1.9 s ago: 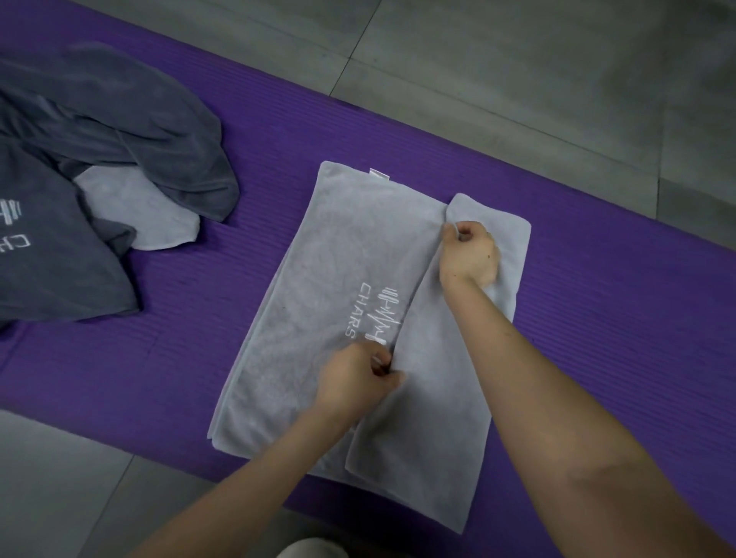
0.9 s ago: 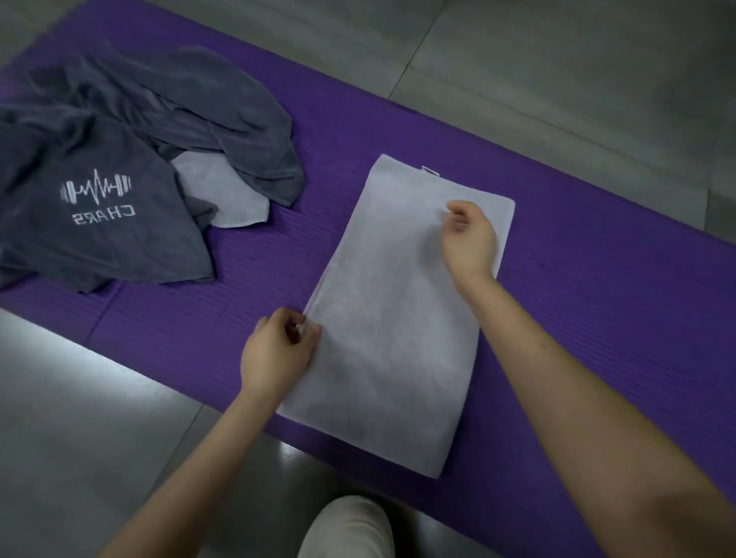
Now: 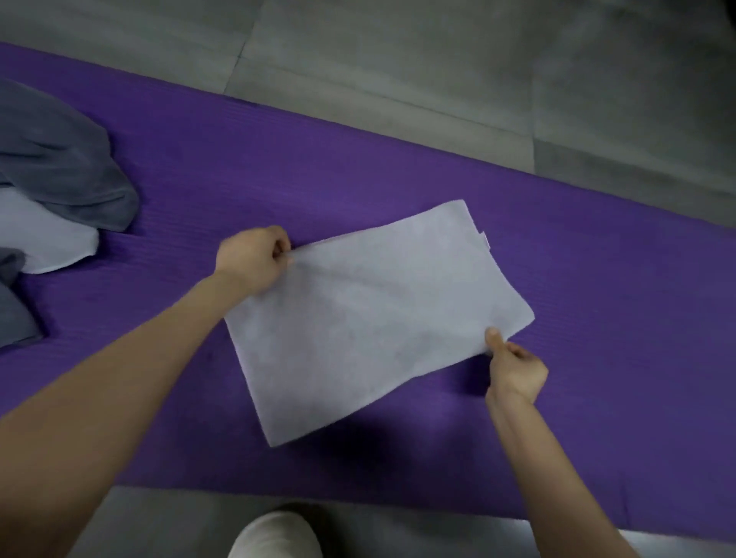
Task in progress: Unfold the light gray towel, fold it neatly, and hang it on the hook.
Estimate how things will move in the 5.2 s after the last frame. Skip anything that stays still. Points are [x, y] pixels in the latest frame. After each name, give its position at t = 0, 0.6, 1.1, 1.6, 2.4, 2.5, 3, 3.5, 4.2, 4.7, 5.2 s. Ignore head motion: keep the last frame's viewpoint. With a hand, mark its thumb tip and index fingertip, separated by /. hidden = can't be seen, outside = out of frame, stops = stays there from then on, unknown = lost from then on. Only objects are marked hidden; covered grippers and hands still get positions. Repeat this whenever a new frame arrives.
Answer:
light gray towel: [374, 316] [375, 315] [385, 325] [397, 349] [401, 332] [400, 332] [411, 335] [449, 369] [432, 335] [428, 298] [428, 263]
left hand: [288, 255]/[285, 249] [333, 390]/[343, 389] [312, 403]/[326, 403] [302, 304]/[310, 296] [388, 369]/[395, 341] [386, 374]/[394, 341] [427, 385]/[407, 340] [490, 293]/[459, 300] [443, 281]/[429, 264] [429, 253]/[389, 170] [415, 268]/[415, 203]
right hand: [489, 329]/[491, 351] [490, 361]/[490, 342] [505, 381]/[500, 374] [511, 330]/[512, 328] [417, 395]/[413, 359] [418, 393]/[411, 354] [442, 348]/[425, 336] [554, 223]/[542, 236] [480, 291]/[516, 258] [469, 280]/[532, 221] [441, 293]/[453, 213]

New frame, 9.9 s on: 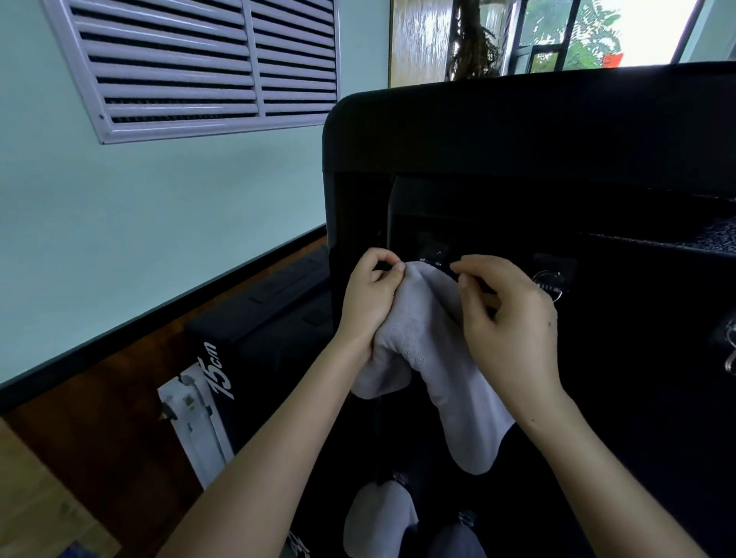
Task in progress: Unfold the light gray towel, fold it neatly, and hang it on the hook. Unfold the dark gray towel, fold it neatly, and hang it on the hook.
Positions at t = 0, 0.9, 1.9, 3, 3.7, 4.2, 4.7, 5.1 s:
light gray towel: [435, 351] [413, 362] [430, 400] hidden hidden hidden hidden hidden
left hand: [400, 265]/[404, 265] [392, 296]/[424, 315] outside unknown
right hand: [468, 276]/[450, 263] [427, 323]/[425, 282] outside unknown

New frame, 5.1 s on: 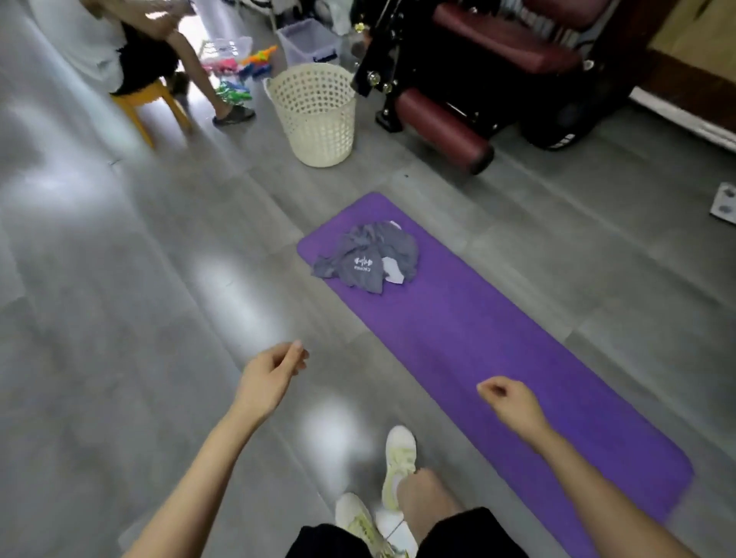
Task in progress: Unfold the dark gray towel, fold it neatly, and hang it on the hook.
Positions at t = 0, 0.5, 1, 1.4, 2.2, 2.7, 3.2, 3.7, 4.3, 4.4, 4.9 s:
dark gray towel: [377, 247] [377, 247] [377, 247] [377, 247] [401, 255] [481, 318] [495, 377] [487, 377] [488, 383] [490, 383] [515, 367]
left hand: [299, 342]/[308, 363] [361, 222]/[364, 234] [382, 242]/[377, 242] [397, 249]/[398, 239] [418, 254]/[422, 250] [524, 300]/[522, 300] [542, 345]/[541, 346] [511, 368]/[509, 367] [511, 382]/[513, 381] [511, 381]/[512, 381] [528, 366]/[529, 366]
right hand: [478, 389]/[476, 396] [457, 287]/[457, 292] [430, 261]/[430, 261] [420, 268]/[419, 270] [424, 269]/[439, 257] [523, 310]/[524, 307] [573, 395]/[574, 400] [571, 417]/[583, 424] [571, 420]/[575, 424] [574, 421]/[585, 428] [595, 433]/[592, 430]

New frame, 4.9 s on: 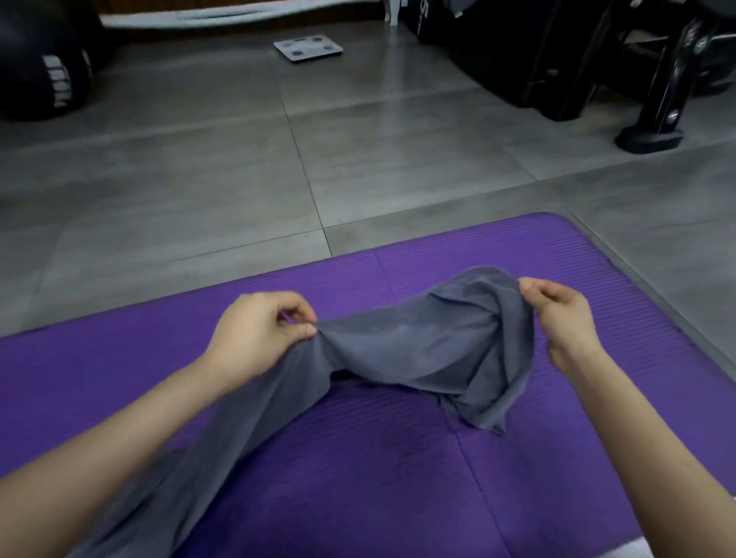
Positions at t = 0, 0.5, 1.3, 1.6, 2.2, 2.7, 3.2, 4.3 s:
dark gray towel: [311, 362] [330, 330] [310, 334] [310, 341] [309, 343] [228, 380] [238, 349] [164, 456]
left hand: [315, 330]/[314, 327] [326, 259]/[321, 233] [218, 516]/[212, 510] [257, 540]/[246, 500] [103, 531]/[102, 531] outside outside outside
right hand: [518, 285]/[513, 285] [532, 255]/[545, 232] [301, 448]/[291, 425] [291, 434]/[295, 429] [241, 433]/[236, 434] [71, 303]/[79, 306] [177, 411]/[175, 401] outside

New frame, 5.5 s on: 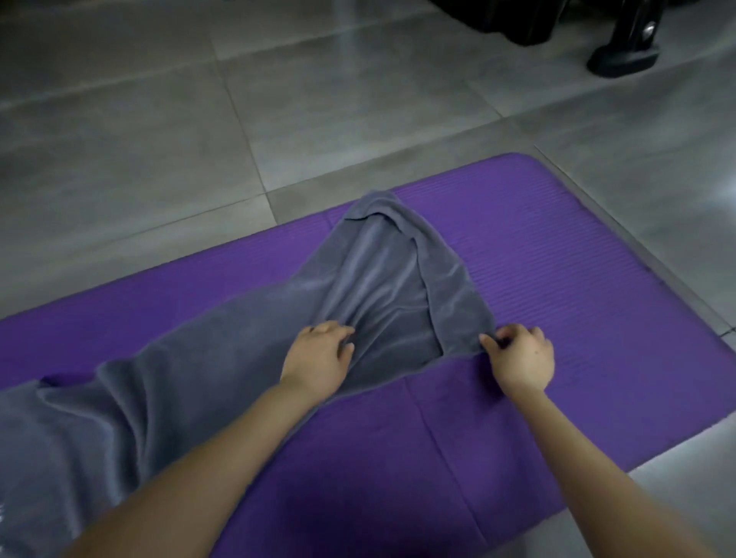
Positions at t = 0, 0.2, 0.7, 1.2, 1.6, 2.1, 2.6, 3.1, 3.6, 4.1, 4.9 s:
dark gray towel: [236, 368] [255, 364] [293, 391] [285, 403] [290, 395] [308, 376] [310, 382] [328, 377] [339, 374] [335, 382] [324, 378]
left hand: [350, 342]/[353, 325] [369, 342]/[372, 322] [379, 341]/[370, 315] [381, 337]/[367, 312] [381, 338]/[368, 311] [381, 336]/[367, 309] [390, 336]/[381, 309] [357, 275]/[359, 256] [371, 286]/[366, 261] [371, 286]/[367, 260] [323, 271]/[313, 266]
right hand: [483, 338]/[499, 340] [509, 323]/[518, 330] [544, 329]/[551, 318] [429, 206]/[440, 202] [426, 194]/[428, 191] [497, 215]/[495, 220] [590, 380]/[594, 361] [503, 319]/[512, 319] [477, 299]/[481, 309] [432, 257]/[439, 270] [413, 250]/[418, 224]

